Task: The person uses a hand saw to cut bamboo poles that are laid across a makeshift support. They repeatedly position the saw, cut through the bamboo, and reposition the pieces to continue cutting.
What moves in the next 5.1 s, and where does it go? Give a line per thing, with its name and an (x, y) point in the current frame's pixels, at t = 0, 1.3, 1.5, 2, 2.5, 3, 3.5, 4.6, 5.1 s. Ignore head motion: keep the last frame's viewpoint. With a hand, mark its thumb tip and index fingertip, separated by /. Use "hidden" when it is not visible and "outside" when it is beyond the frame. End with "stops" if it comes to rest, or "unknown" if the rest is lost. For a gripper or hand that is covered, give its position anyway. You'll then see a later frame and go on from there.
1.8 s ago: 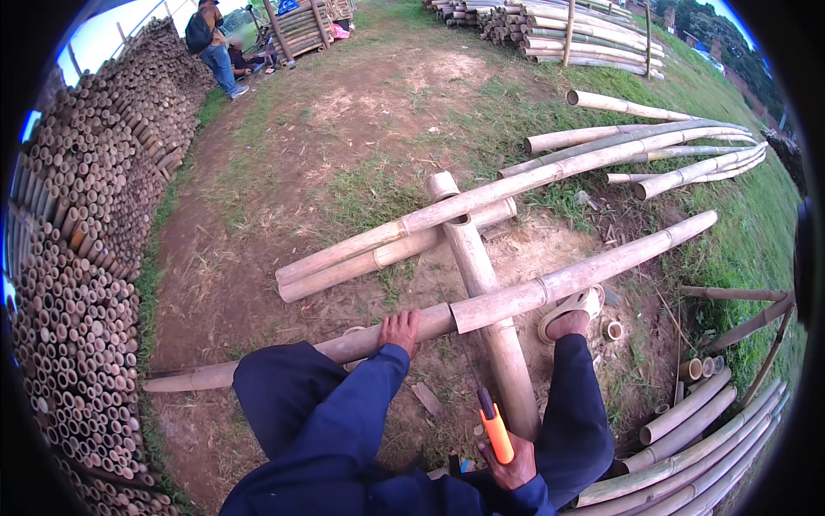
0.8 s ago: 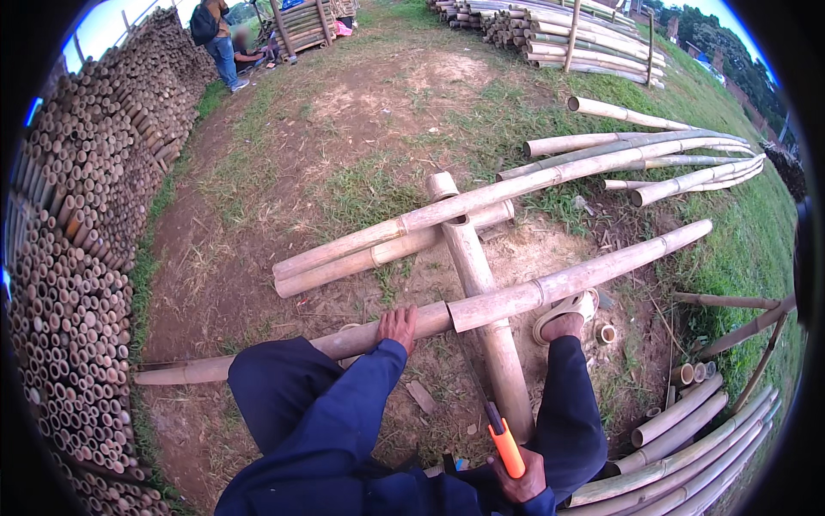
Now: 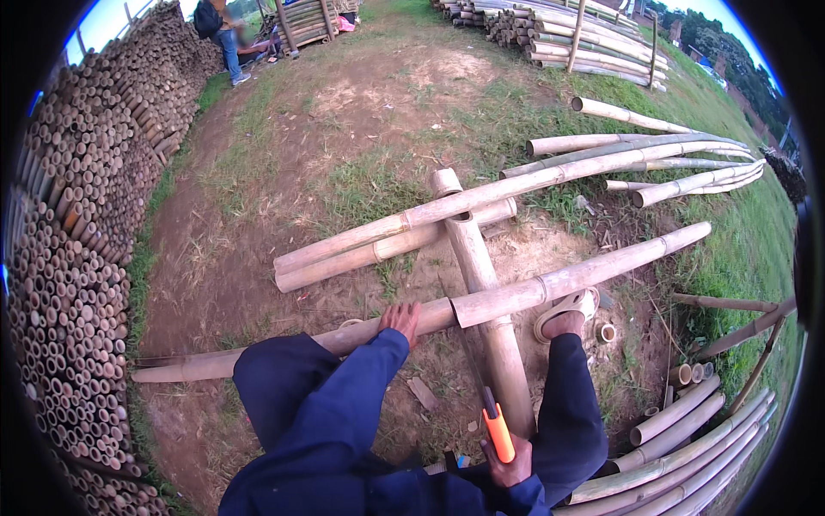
hand saw with orange handle: (481, 381) (470, 347) (474, 359) (476, 375) (494, 338) (491, 371) (482, 369) (472, 370) (463, 365)
tan bamboo section: (322, 343) (335, 339) (340, 349) (327, 339) (322, 330) (319, 337) (329, 336) (291, 341) (273, 343)
pale thick bamboo section: (590, 271) (603, 268) (597, 279) (574, 284) (570, 261) (563, 275) (549, 257) stops
left hand: (419, 339)/(417, 306) (418, 337)/(415, 308) (420, 346)/(418, 314) (416, 348)/(416, 315) (408, 325)/(405, 292) (412, 340)/(413, 300) (408, 338)/(410, 302) (401, 333)/(406, 301) (400, 340)/(407, 311)
right hand: (483, 445)/(491, 439) (473, 410)/(483, 415) (478, 412)/(488, 415) (476, 421)/(484, 419) (497, 421)/(503, 408) (499, 439)/(506, 427) (486, 434)/(492, 427) (478, 410)/(481, 401) (472, 410)/(476, 408)

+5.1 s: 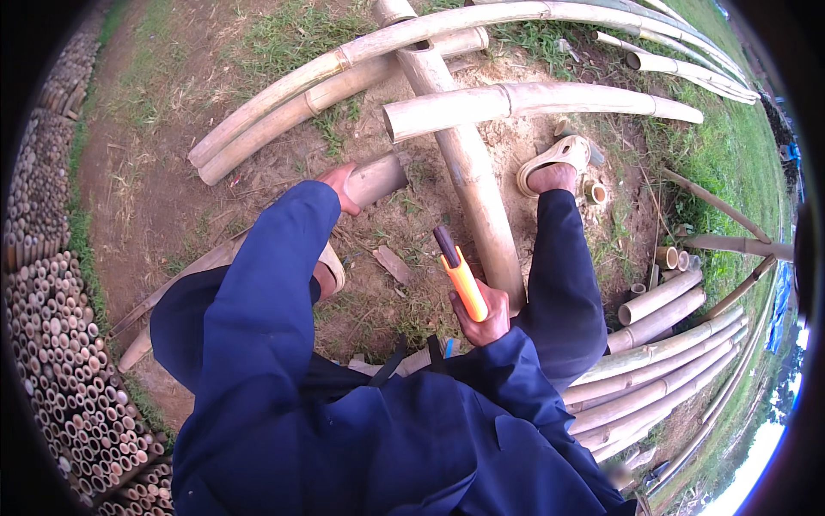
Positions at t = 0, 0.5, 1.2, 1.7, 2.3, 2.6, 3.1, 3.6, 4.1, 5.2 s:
tan bamboo section: (213, 262) (197, 272) (128, 304) (161, 317) (210, 298) (250, 290) (514, 325) (305, 216) (243, 113) (172, 111)
pale thick bamboo section: (544, 99) (544, 99) (544, 99) (544, 99) (544, 99) (544, 99) (544, 99) (544, 99) (544, 99) (594, 83)
left hand: (356, 212)/(360, 173) (343, 195)/(343, 140) (267, 160)/(270, 88) (389, 213)/(388, 124) (165, 291)/(114, 270) (184, 316)/(213, 310) (162, 265)/(190, 235) (143, 233)/(170, 210) (143, 184)/(164, 186) (418, 142)/(410, 96)
right hand: (459, 298)/(463, 294) (460, 309)/(463, 305) (228, 309)/(211, 273) (219, 305)/(222, 282) (374, 150)/(384, 134) (481, 165)/(480, 143) (638, 315)/(623, 268) (601, 160)/(566, 138) (369, 43)/(376, 53) (492, 246)/(489, 229)

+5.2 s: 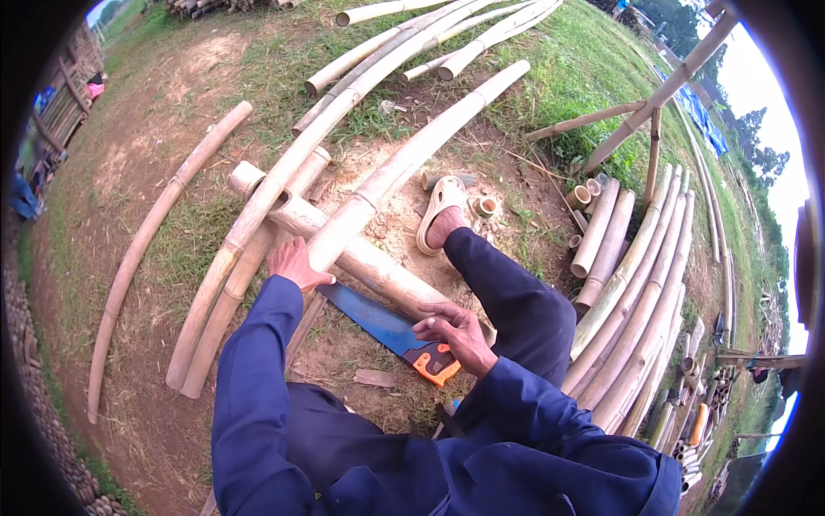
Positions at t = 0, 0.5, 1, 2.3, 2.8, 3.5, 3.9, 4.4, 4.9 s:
pale thick bamboo section: (410, 157) (435, 171) (338, 234) (315, 358) (362, 350) (383, 356) (318, 459) stops
thin bamboo strip: (302, 329) (302, 329) (302, 329) (302, 329) (224, 425) (287, 376) (281, 384) (325, 378) (333, 403)
left hand: (327, 279)/(299, 246) (286, 317)/(265, 286) (233, 391)/(204, 358) (263, 406)/(248, 394) (246, 416)/(233, 400) (334, 301)/(331, 300) (300, 331)/(275, 305) (304, 438)/(277, 427) (318, 457)/(297, 447)
right hand: (429, 320)/(419, 309) (448, 312)/(437, 300) (380, 287)/(376, 276) (394, 303)/(357, 285) (427, 314)/(387, 296) (370, 328)/(357, 291) (342, 328)/(336, 323) (479, 188)/(467, 185) (475, 198)/(466, 196)

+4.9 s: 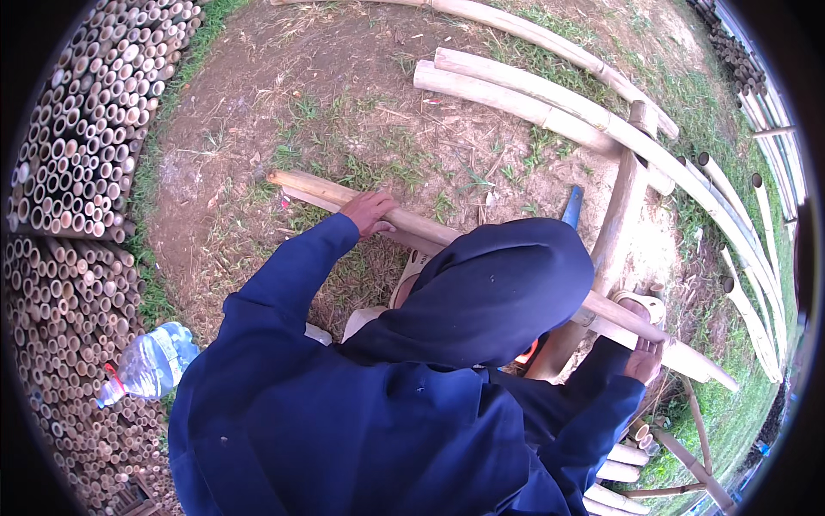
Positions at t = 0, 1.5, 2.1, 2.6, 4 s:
pale thick bamboo section: (425, 245) (425, 245) (604, 318) (610, 290) outside
thin bamboo strip: (454, 237) (567, 166) (656, 237) stops
left hand: (392, 231)/(397, 205) (319, 127)/(314, 105) (392, 236)/(417, 199) (388, 155)/(411, 117) (559, 503)/(574, 469)
right hand: (663, 343)/(660, 333) (590, 193)/(587, 188) (553, 268)/(538, 300) (595, 261)/(584, 275) (560, 504)/(554, 486)

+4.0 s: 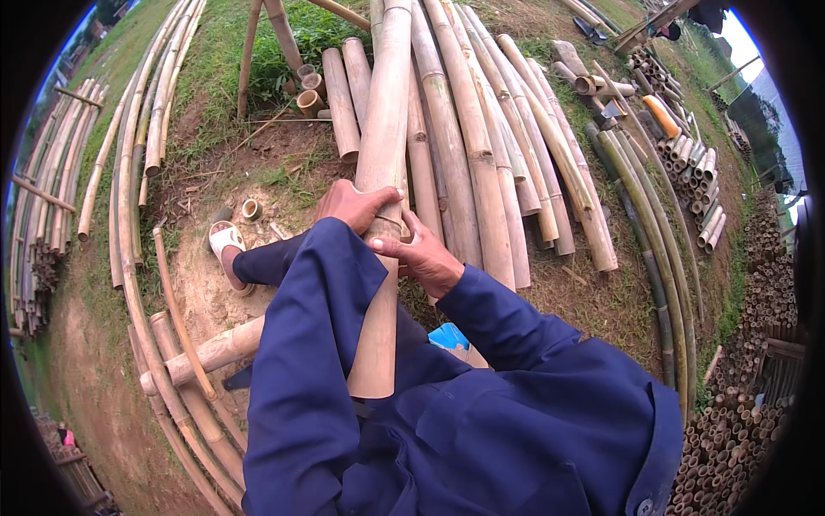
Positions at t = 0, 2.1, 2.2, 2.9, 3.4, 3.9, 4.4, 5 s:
pale thick bamboo section: (383, 174) (342, 140) stops
long bamboo pole with green streak: (129, 258) (129, 258) (129, 258) (129, 258) (129, 258) (163, 323) (151, 314) (193, 297)
left hand: (392, 195)/(356, 206) outside/(212, 501) unknown
right hand: (378, 234)/(390, 207) (327, 277)/(305, 245) (324, 278)/(303, 246) (323, 267)/(304, 239) (328, 267)/(305, 238) (320, 273)/(299, 245) (317, 279)/(298, 251) (318, 279)/(299, 248)

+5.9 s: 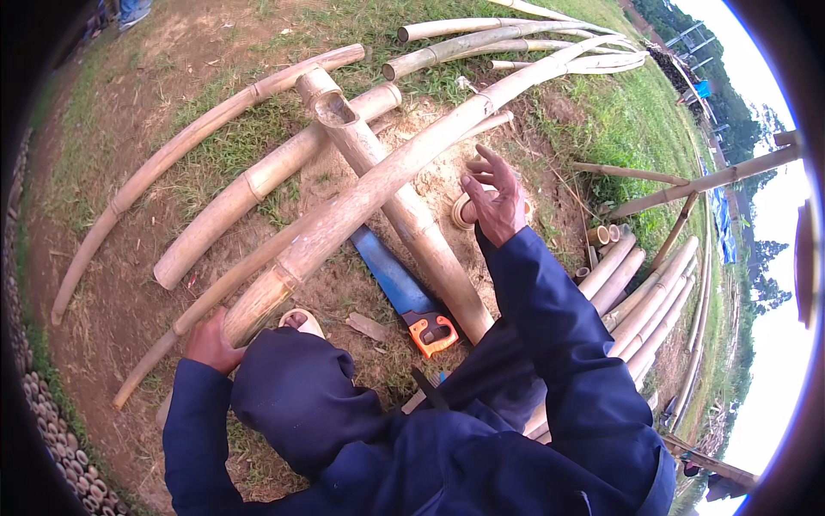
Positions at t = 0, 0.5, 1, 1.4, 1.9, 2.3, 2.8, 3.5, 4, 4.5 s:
thin bamboo strip: (264, 254) (264, 254) (264, 254) (276, 246) (269, 296) (240, 294) (203, 268) (206, 252) (283, 181) (286, 183)
long bamboo pole with green streak: (406, 161) (370, 171) (335, 188) (300, 191) (314, 168) stops
left hand: (246, 351)/(222, 315) (157, 439)/(140, 418) (207, 360)/(175, 320) (193, 331)/(172, 304) (246, 358)/(207, 322) (203, 358)/(180, 351) (163, 332)/(144, 322) (175, 318)/(152, 306) (250, 248)/(224, 208) (253, 251)/(229, 220)
right hand: (462, 179)/(478, 146) (470, 260)/(473, 240) (368, 216)/(372, 207) (346, 193)/(336, 195) (418, 180)/(404, 178) (380, 156)/(363, 157) (338, 147)/(333, 144) (354, 130)/(341, 128) (315, 151)/(316, 152) (315, 158)/(332, 172)

